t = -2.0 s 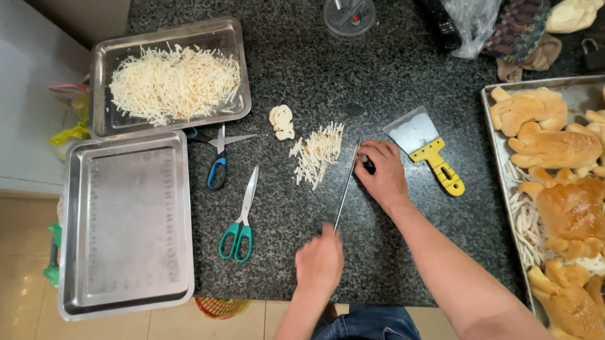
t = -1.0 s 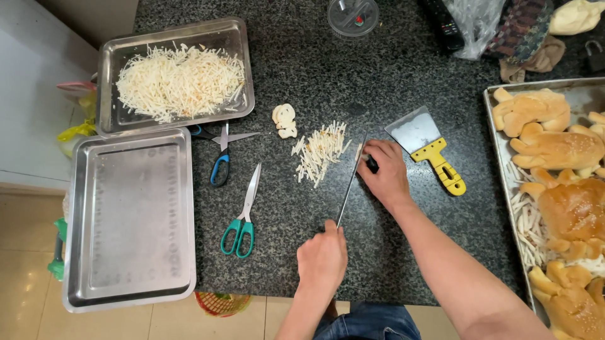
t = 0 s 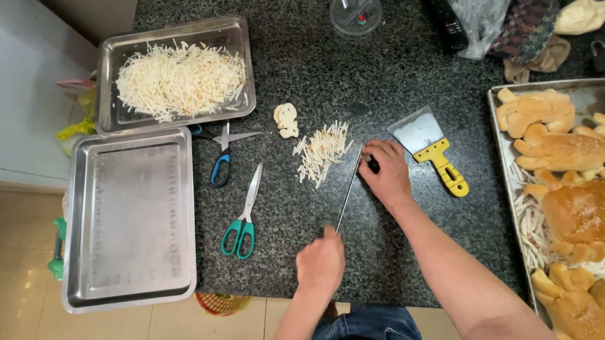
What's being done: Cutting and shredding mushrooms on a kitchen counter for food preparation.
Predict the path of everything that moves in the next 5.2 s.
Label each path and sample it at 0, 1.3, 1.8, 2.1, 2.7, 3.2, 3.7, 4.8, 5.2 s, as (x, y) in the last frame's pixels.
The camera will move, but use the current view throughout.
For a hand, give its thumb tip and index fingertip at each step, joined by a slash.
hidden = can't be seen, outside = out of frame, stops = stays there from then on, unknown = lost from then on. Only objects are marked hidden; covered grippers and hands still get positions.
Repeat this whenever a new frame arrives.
long knife with dark handle: (347, 195) (349, 192) (352, 185) (351, 190) (348, 198) (345, 204) (340, 215) (331, 207) (339, 204)
left hand: (337, 238)/(329, 242) (339, 232)/(330, 237) (342, 226)/(335, 224) (341, 230)/(333, 234) (337, 238)/(329, 242) (335, 247)/(326, 250) (331, 257)/(322, 259) (326, 247)/(315, 251) (338, 241)/(327, 248)

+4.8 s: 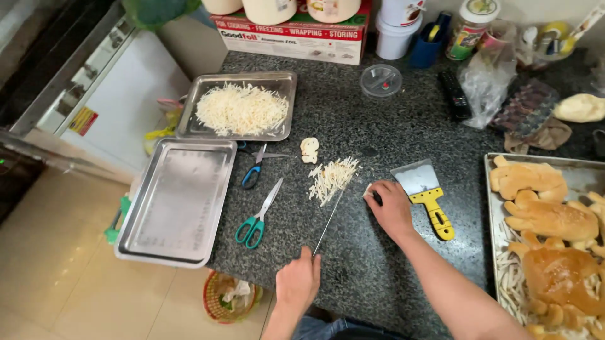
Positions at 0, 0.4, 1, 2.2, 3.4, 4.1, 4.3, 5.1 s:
long knife with dark handle: (327, 226) (334, 224) (346, 207) (349, 211) (344, 226) (348, 214) (349, 214) (343, 231)
left hand: (316, 258)/(306, 260) (327, 256)/(317, 261) (335, 240)/(325, 240) (335, 241)/(327, 241) (327, 261)/(320, 256) (333, 247)/(325, 247) (334, 246)/(325, 245) (325, 267)/(318, 267)
right hand: (368, 197)/(371, 192) (367, 198)/(369, 189) (363, 189)/(364, 183) stops

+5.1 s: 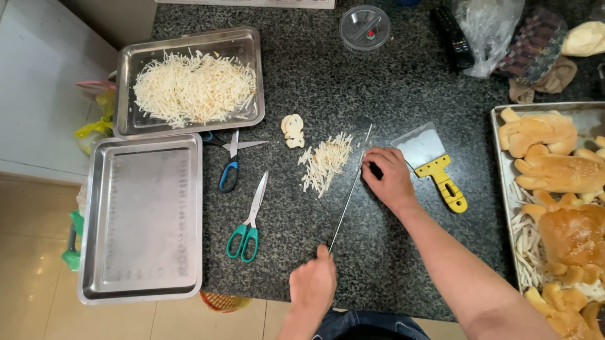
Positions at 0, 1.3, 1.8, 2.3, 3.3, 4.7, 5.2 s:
long knife with dark handle: (342, 216) (351, 192) (346, 210) (346, 204) (353, 193) (350, 196) (344, 216)
left hand: (329, 259)/(321, 261) (340, 229)/(332, 232) (335, 251)/(325, 252) (335, 243)/(326, 246) (341, 231)/(333, 235) (337, 236)/(327, 232) (332, 258)/(323, 255)

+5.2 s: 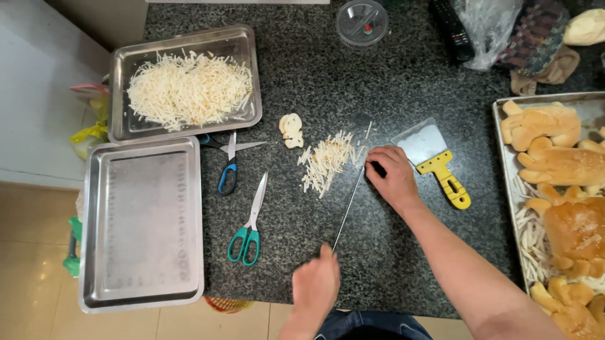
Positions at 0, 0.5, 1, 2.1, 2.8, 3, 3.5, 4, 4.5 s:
long knife with dark handle: (345, 216) (348, 204) (353, 193) (350, 206) (351, 204) (350, 204) (352, 206) (342, 218) (349, 211)
left hand: (333, 260)/(325, 256) (339, 243)/(329, 245) (343, 230)/(334, 233) (339, 244)/(331, 246) (340, 243)/(330, 245) (340, 242)/(330, 245) (342, 245)/(332, 248) (332, 258)/(323, 261) (340, 249)/(329, 250)

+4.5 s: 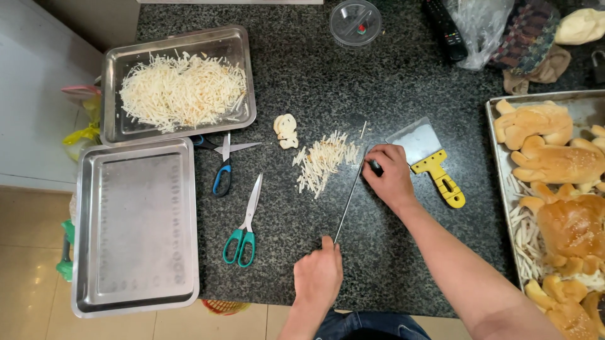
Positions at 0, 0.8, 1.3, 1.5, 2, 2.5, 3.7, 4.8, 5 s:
long knife with dark handle: (345, 211) (344, 210) (350, 202) (342, 224) (346, 212) (349, 211) (358, 219) (320, 169) (313, 193)
left hand: (336, 249)/(325, 250) (334, 249)/(325, 253) (340, 242)/(331, 244) (331, 268)/(323, 270) (336, 251)/(328, 253) (339, 250)/(331, 254) (341, 253)/(334, 251) (312, 201)/(306, 197) (316, 230)/(312, 225)
right hand: (366, 165)/(367, 159) (366, 165)/(368, 161) (368, 165)/(368, 161) (368, 165)/(368, 161) (368, 165)/(369, 162) (369, 165)/(370, 161) (408, 176)/(406, 166) (428, 176)/(430, 162) (429, 173)/(431, 159)

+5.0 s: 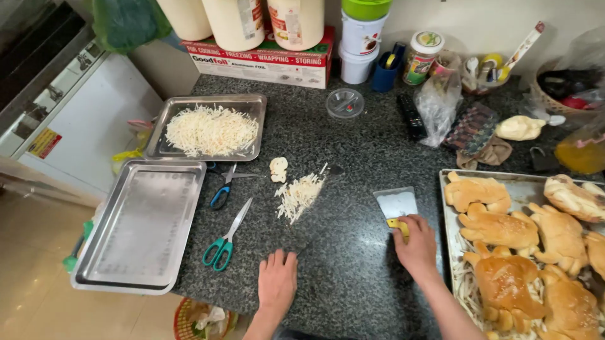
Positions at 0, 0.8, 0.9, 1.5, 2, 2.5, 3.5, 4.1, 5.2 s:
long knife with dark handle: (298, 231) (239, 194) (233, 186) (234, 185) (267, 211) (303, 236) (314, 233) (312, 244) (260, 214)
white mushroom slices: (279, 166) (263, 156) (264, 154) (277, 150) (330, 199) (336, 204) (322, 196) (323, 194) (333, 207)
left hand: (294, 265)/(291, 259) (219, 224)/(219, 218) (214, 219)/(213, 213) (212, 213)/(212, 208) (245, 237)/(243, 232) (292, 273)/(285, 261) (301, 264)/(292, 268) (296, 278)/(288, 281) (255, 247)/(248, 242)
right hand: (397, 233)/(400, 221) (280, 167)/(290, 154) (274, 169)/(289, 152) (294, 160)/(308, 151) (341, 205)/(341, 202) (343, 213)/(350, 198) (331, 207)/(333, 201) (334, 207)/(334, 202) (338, 212)/(343, 205)

